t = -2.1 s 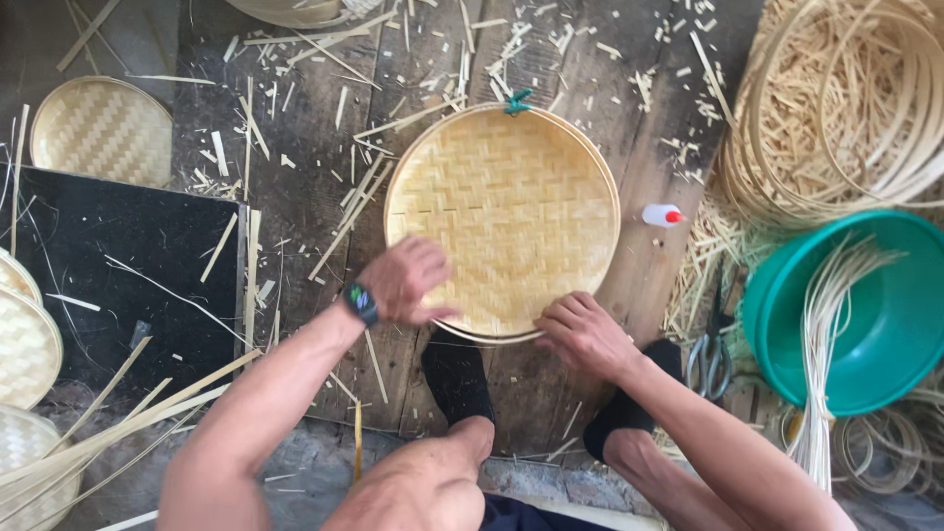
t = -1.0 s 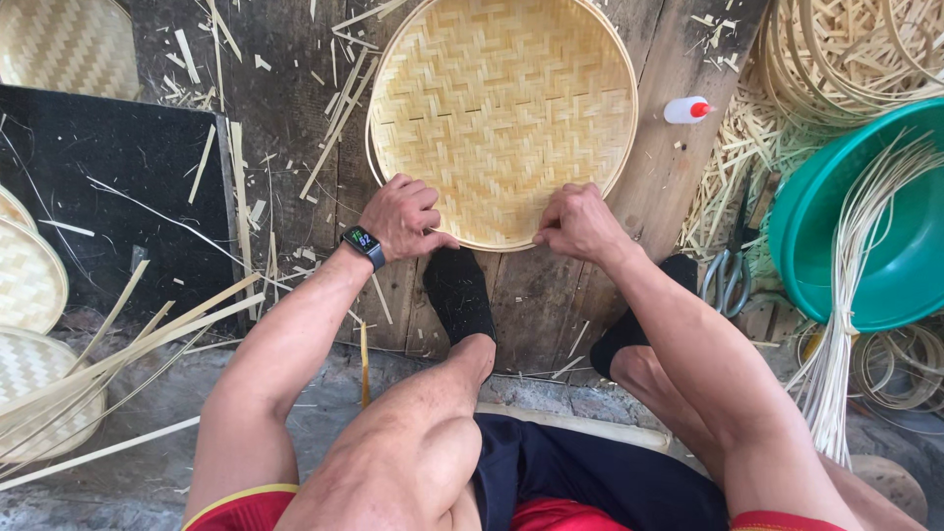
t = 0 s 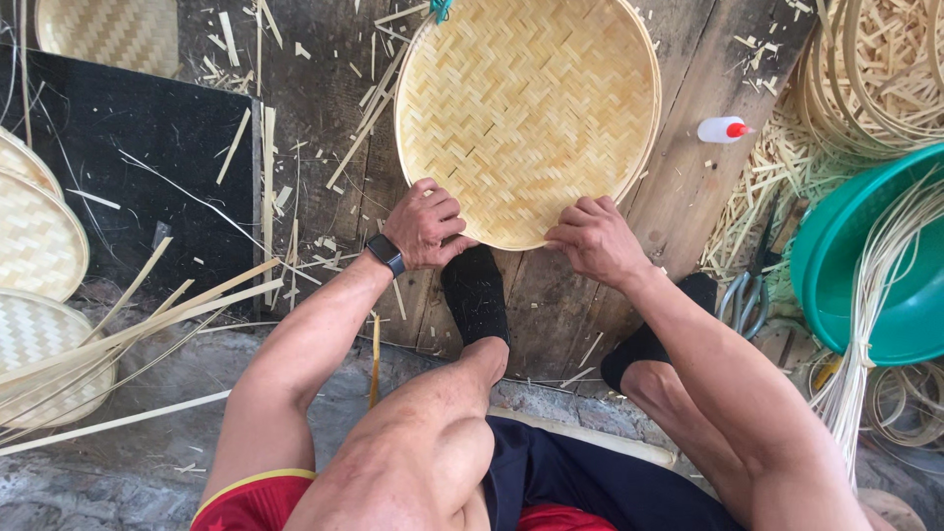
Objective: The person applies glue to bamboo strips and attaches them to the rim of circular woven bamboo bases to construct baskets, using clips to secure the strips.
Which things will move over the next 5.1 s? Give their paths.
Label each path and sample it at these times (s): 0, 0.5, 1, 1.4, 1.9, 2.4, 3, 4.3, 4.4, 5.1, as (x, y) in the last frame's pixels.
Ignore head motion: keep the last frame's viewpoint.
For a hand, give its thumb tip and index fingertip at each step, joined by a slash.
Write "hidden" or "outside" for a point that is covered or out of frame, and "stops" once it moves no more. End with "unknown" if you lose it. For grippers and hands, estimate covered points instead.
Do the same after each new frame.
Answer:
round woven bamboo tray with rim: (527, 115) (526, 119) (528, 119) (519, 122) (524, 158) (526, 151) (526, 150) (531, 164) stops
green plastic clip: (440, 9) (442, 16) (442, 21) (427, 19) (428, 80) stops
left hand: (475, 244)/(454, 233) (478, 241)/(458, 231) (475, 245)/(453, 232) (479, 257)/(456, 240) (469, 278)/(451, 259) (472, 274)/(451, 258) (471, 270)/(451, 253) (481, 269)/(459, 252) stops
right hand: (553, 250)/(551, 238) (547, 228)/(557, 223) (543, 239)/(553, 224) (555, 255)/(548, 251) (577, 145)/(588, 101) (589, 43)/(586, 31) (500, 11)/(521, 14) (585, 50)/(598, 44) (616, 69)/(633, 59) (654, 111)/(674, 110)

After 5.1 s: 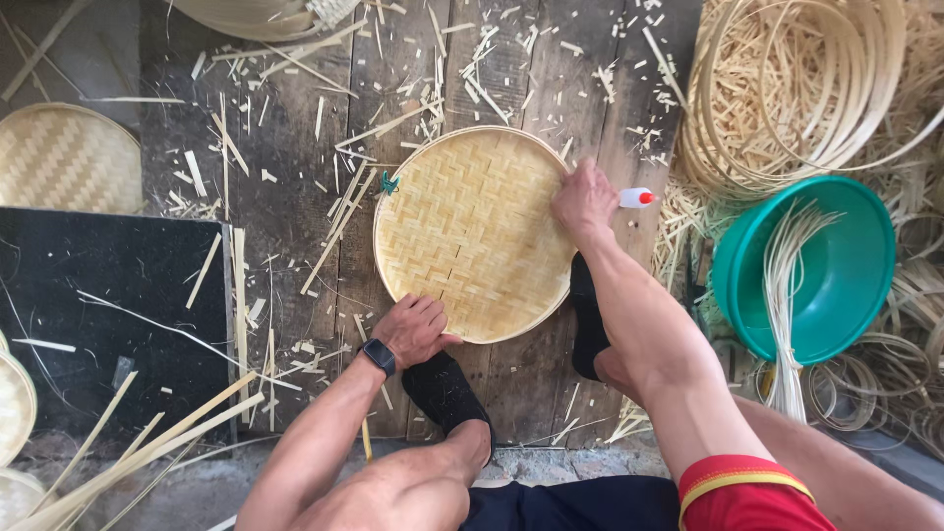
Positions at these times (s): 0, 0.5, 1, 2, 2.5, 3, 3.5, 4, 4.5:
round woven bamboo tray with rim: (479, 235) (469, 233) (467, 227) (474, 221) (475, 224) (473, 225) (472, 225) (468, 216) (467, 213)
left hand: (459, 340)/(435, 329) (469, 340)/(443, 330) (469, 336)/(448, 329) (448, 334)/(432, 325) (446, 334)/(428, 319) (443, 331)/(428, 317) (433, 331)/(425, 319) (430, 323)/(425, 318) (430, 322)/(426, 319)
right hand: (565, 179)/(580, 176) (565, 208)/(580, 207) (507, 331)/(508, 324) (521, 331)/(519, 329) (398, 226)/(370, 182) (402, 211)/(399, 174) (447, 335)/(451, 330) (472, 329)/(464, 324) (464, 327)/(459, 322)

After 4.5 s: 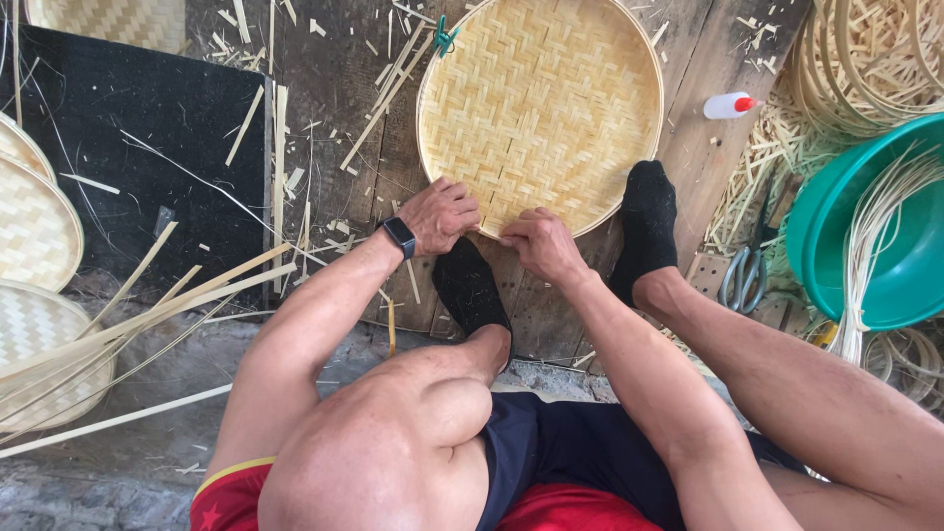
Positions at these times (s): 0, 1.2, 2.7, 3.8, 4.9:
green plastic clip: (443, 37) (443, 37) (443, 37) (443, 37) (383, 40)
left hand: (473, 229)/(469, 225) (471, 229)/(465, 222) (459, 223)/(465, 204) (489, 227)/(488, 225) (509, 210)/(502, 180)
right hand: (508, 241)/(503, 235) (508, 240)/(509, 231) (496, 226)/(504, 225) (545, 239)/(548, 222) (543, 218)/(542, 192)

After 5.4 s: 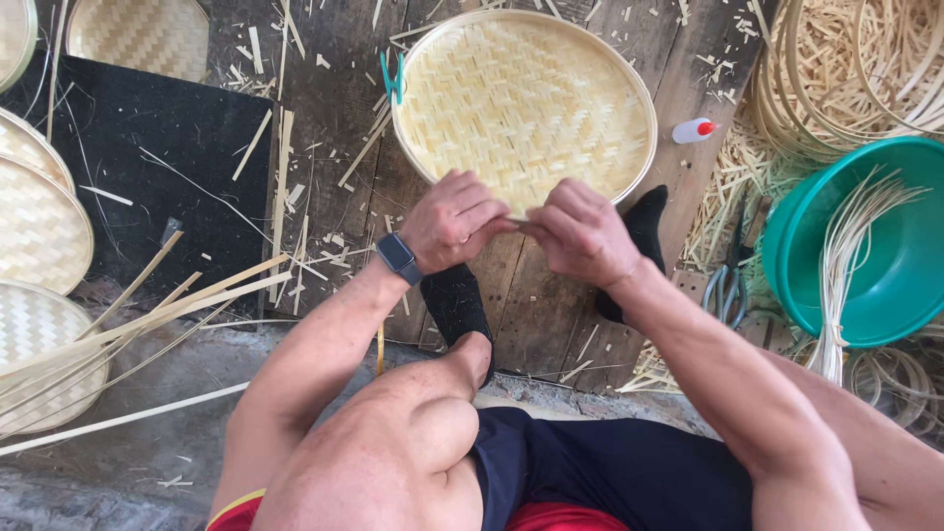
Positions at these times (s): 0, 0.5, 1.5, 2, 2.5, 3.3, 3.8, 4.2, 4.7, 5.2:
round woven bamboo tray with rim: (525, 118) (521, 121) (563, 155) (540, 146) (516, 105) (541, 113) (525, 98) (513, 109) (518, 86) (514, 98)
green plastic clip: (392, 78) (404, 125) (440, 107) (440, 107) outside (618, 27) (626, 126) (618, 151) (602, 229) (602, 229)
left hand: (507, 226)/(502, 211) (448, 205)/(440, 205) (391, 211)/(374, 193) (552, 250)/(571, 237) (523, 243)/(506, 238) (531, 244)/(519, 241) (544, 240)/(539, 209) (520, 233)/(525, 229) (526, 223)/(516, 220) (477, 235)/(478, 216)
right hand: (529, 229)/(537, 221) (489, 241)/(507, 234) (751, 220)/(762, 208) (636, 246)/(641, 227) (534, 200)/(556, 199) (548, 191)/(564, 191) (608, 149)/(641, 120) (636, 143)/(635, 155) (532, 169)/(557, 176) (550, 173)/(571, 177)

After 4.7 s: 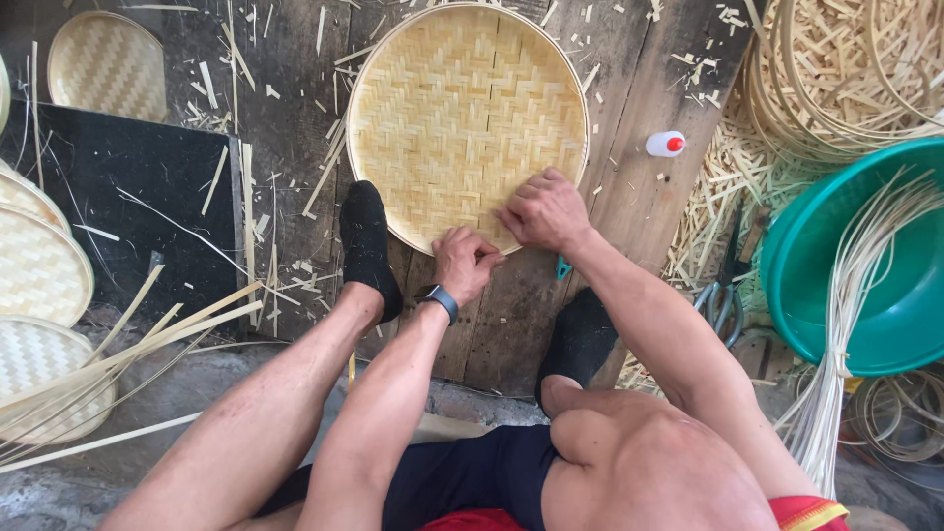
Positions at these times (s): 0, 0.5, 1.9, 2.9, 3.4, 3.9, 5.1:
round woven bamboo tray with rim: (468, 133) (469, 143) (484, 161) (539, 240) (515, 322) (486, 255) (457, 196)
white glue bottle with red cap: (665, 145) (665, 145) (665, 145) (665, 145) (665, 145) (665, 145) (669, 181)
left hand: (504, 258)/(494, 255) (459, 268)/(461, 248) (523, 258)/(514, 240) (427, 210)/(429, 187) (543, 324)/(535, 294) (272, 236)/(236, 185) (306, 141)/(285, 99)
right hand: (497, 209)/(526, 215) (517, 213)/(540, 215) (571, 191)/(591, 176) (630, 236)/(660, 182) (589, 318)/(583, 272) (733, 182)/(812, 157) (652, 187)/(668, 175)

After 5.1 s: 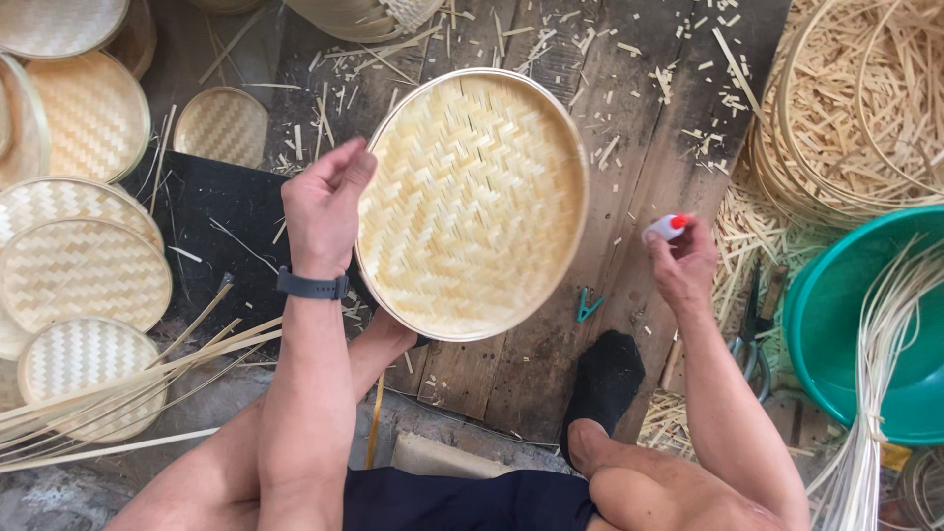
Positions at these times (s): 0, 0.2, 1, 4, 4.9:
round woven bamboo tray with rim: (472, 204) (485, 188) (574, 143) hidden hidden
white glue bottle with red cap: (667, 229) (649, 238) (578, 242) (683, 220) (683, 220)
thin bamboo hoop: hidden hidden hidden outside (550, 179)
left hand: (367, 158)/(357, 135) (396, 197)/(385, 138) (551, 176)/(534, 117) outside (508, 324)/(526, 302)
right hand: (653, 235)/(667, 225) (633, 243)/(648, 229) (574, 249)/(577, 221) (910, 195)/(931, 180) (661, 323)/(632, 295)

